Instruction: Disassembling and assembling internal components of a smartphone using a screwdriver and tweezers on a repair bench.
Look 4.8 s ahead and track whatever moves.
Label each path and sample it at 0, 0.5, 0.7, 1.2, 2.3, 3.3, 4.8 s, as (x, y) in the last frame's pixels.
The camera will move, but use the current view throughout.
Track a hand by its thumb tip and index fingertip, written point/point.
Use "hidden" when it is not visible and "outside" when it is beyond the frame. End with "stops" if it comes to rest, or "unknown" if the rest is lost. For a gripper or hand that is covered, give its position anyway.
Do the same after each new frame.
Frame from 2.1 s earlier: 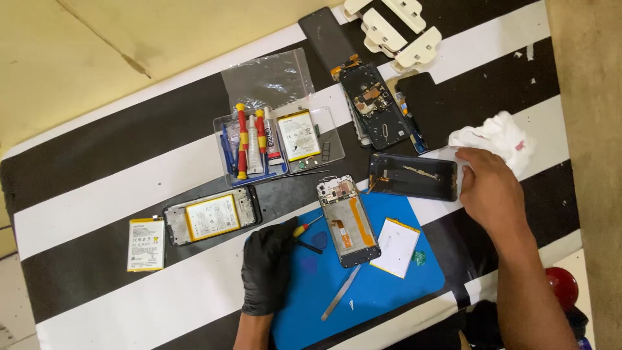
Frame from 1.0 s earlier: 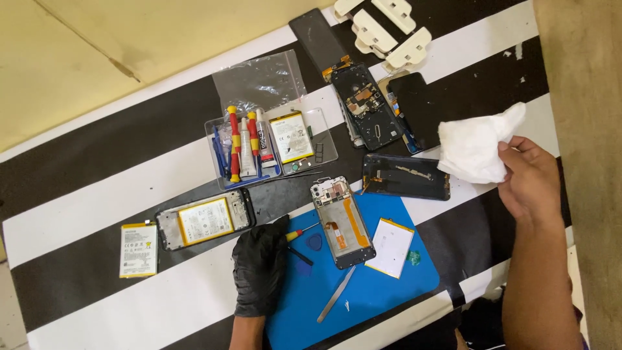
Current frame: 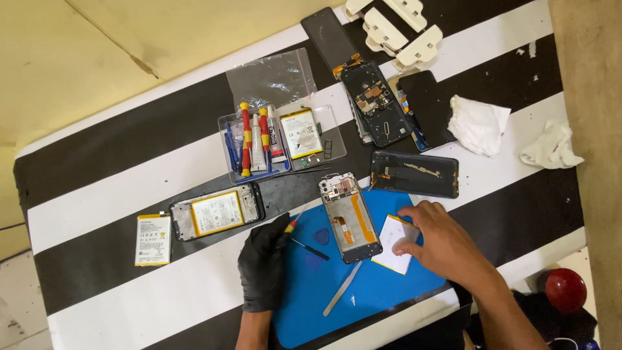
white battery with yellow edges: (395, 244) (395, 244) (394, 246) (411, 250) (416, 262) (427, 250) (366, 253)
red and yellow screwdriver: (291, 227) (276, 246) (281, 252) (295, 250) (413, 230) (426, 212) (357, 211)
metal tweezers: (342, 290) (342, 290) (342, 290) (342, 290) (346, 281) (285, 248) hidden
small black screwdriver: (312, 250) (312, 250) (312, 250) (312, 250) (312, 250) (312, 250) (298, 224)
left hand: (284, 236)/(283, 219) (272, 239)/(270, 222) (278, 244)/(274, 220) (292, 243)/(288, 225) (333, 271)/(332, 242) (285, 265)/(279, 255) (283, 243)/(298, 231)
right hand: (394, 250)/(398, 214) (392, 252)/(405, 211) (380, 267)/(403, 205) (413, 242)/(413, 226) (420, 248)/(425, 253) (430, 236)/(434, 233) (363, 235)/(372, 226)

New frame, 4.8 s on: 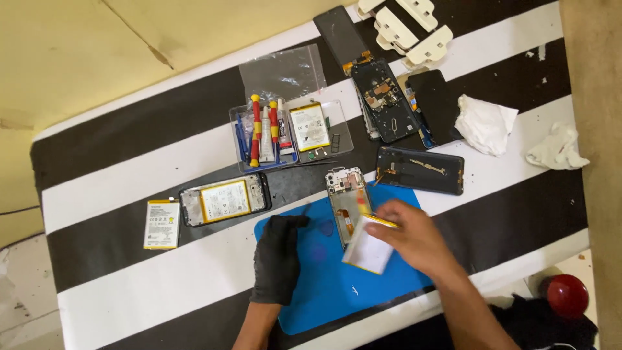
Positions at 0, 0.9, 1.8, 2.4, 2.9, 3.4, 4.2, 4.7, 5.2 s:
black phone display panel with flex cable: (420, 170) (420, 170) (420, 170) (420, 170) (420, 170) (419, 177) (385, 222) (362, 235) (361, 237)
white battery with yellow edges: (370, 244) (282, 244) (227, 254) (221, 250) (222, 253) (227, 257) stops
red and yellow screwdriver: (363, 203) (277, 204) (252, 254) (236, 254) (244, 249) (234, 262) stops
metal tweezers: hidden (265, 231) hidden hidden hidden (212, 275) stops
small black screwdriver: (304, 213) hidden (258, 217) (244, 235) (244, 243) stops
open phone frame with orange ribbon: (347, 207) (347, 207) (347, 207) (347, 207) (347, 207) (353, 209) (336, 244) (322, 253) (324, 251)
left hand: (289, 233)/(304, 222) (271, 233)/(274, 227) (226, 264)/(193, 247) (246, 260)/(221, 237) (254, 263)/(248, 239) (362, 254)/(363, 233) (346, 289)/(342, 271) (334, 293)/(328, 277) (335, 297)/(331, 274)
right hand: (368, 227)/(376, 220) (273, 227)/(284, 218) (245, 273)/(254, 269) (267, 242)/(261, 235) (341, 222)/(338, 210) (451, 177)/(447, 159) (414, 239)/(415, 230) (391, 255)/(393, 249) (394, 249)/(395, 241)

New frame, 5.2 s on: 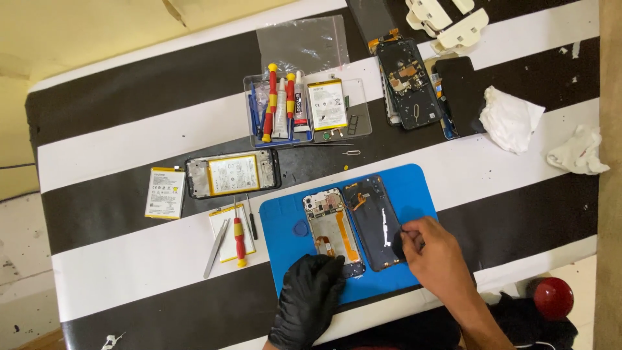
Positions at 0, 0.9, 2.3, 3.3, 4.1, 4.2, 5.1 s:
red and yellow screwdriver: (239, 238) (239, 238) (245, 235) (349, 261) (339, 246) (344, 231) (389, 154)
metal tweezers: (216, 249) (214, 243) (223, 230) stops
left hand: (340, 281)/(338, 257) (218, 238)/(208, 222) (224, 231)/(209, 221) (341, 267)/(348, 247) (337, 242)/(336, 226) (344, 227)/(336, 210) (324, 194)/(321, 183)
right hand: (403, 238)/(405, 230) (407, 233)/(409, 231) (405, 234)/(409, 232) (366, 242)/(357, 238) (356, 267)/(360, 217) (360, 253)/(357, 224) (389, 148)/(390, 131)

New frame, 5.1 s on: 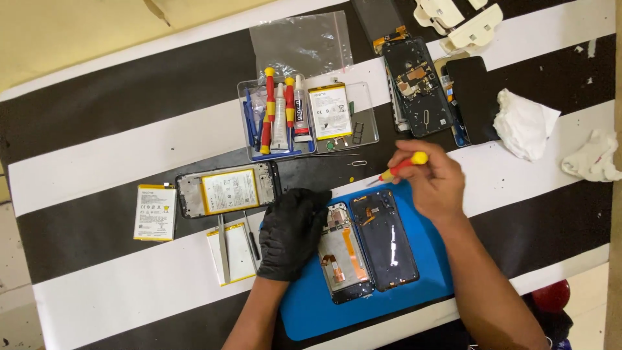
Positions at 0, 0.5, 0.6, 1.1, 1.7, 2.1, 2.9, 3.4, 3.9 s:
red and yellow screwdriver: (398, 169) (375, 180) (373, 180) (367, 183) (352, 202) (352, 207) (357, 201) (356, 198) (362, 202)
right hand: (400, 165)/(401, 146) (363, 188)/(385, 155) (362, 189)/(382, 157) (353, 191)/(373, 160) (344, 203)/(350, 191) (341, 212)/(346, 195) (354, 203)/(354, 193) (358, 198)/(355, 187) (362, 200)/(363, 192)

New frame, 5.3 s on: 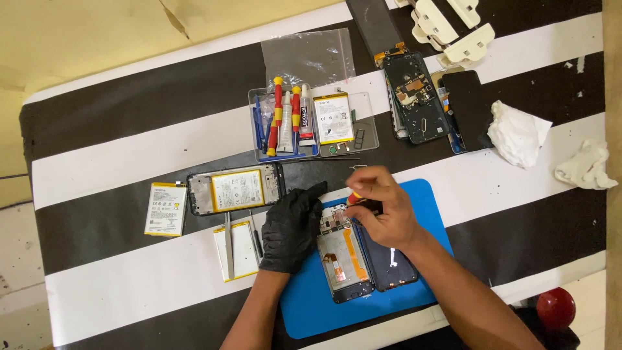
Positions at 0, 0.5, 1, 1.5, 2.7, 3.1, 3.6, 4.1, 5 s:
right hand: (345, 207)/(352, 187) (362, 195)/(356, 184) (346, 209)/(355, 187) (361, 196)/(360, 183) (355, 192)/(361, 166) (353, 197)/(348, 190) (346, 202)/(351, 182) (365, 195)/(354, 184) (350, 197)/(354, 179)

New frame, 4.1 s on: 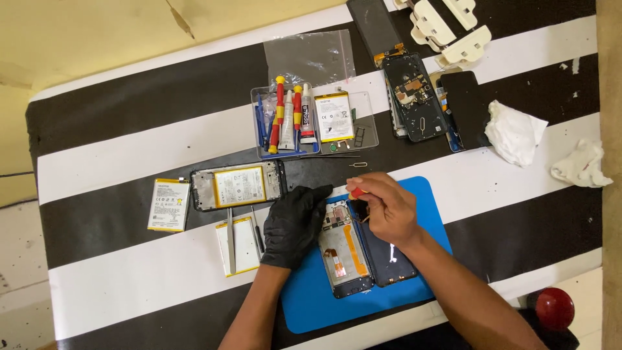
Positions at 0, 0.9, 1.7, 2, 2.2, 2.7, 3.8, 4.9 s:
red and yellow screwdriver: (357, 192) (356, 189) (351, 187) (355, 185) (356, 183) (352, 187) (338, 201) (344, 199)
left hand: (325, 205)/(323, 188) (322, 198)/(317, 188) (323, 199)/(321, 185) (322, 200)/(322, 185) (319, 201)/(324, 185) (325, 199)/(322, 188) (327, 203)/(324, 188) (275, 186)/(286, 182)
right hand: (365, 190)/(354, 179) (350, 192)/(354, 174) (352, 192)/(346, 173) (354, 190)/(350, 169) (346, 192)/(353, 167) (343, 197)/(351, 165) (339, 201)/(331, 196) (343, 198)/(340, 187)

